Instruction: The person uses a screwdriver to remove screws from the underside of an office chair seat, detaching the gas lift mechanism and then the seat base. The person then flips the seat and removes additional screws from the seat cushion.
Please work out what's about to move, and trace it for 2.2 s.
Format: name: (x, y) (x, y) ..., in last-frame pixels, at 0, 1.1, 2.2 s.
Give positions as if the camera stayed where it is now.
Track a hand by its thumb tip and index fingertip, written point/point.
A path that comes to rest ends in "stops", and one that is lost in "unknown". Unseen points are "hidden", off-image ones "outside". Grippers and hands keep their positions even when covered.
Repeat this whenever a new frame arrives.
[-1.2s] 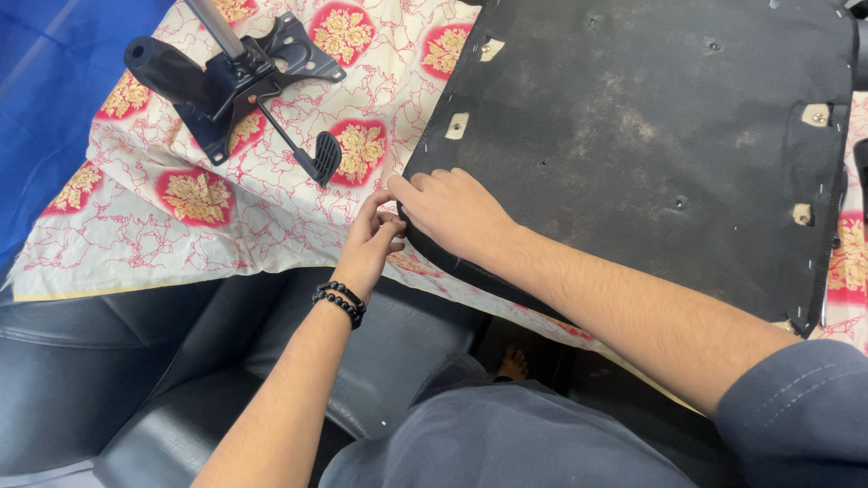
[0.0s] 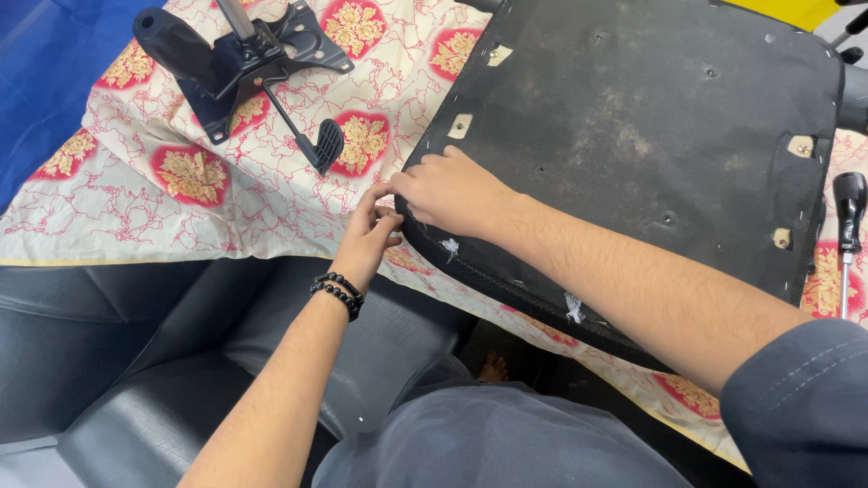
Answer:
right hand: (416, 213)/(397, 189) (404, 220)/(396, 194) (410, 215)/(383, 200)

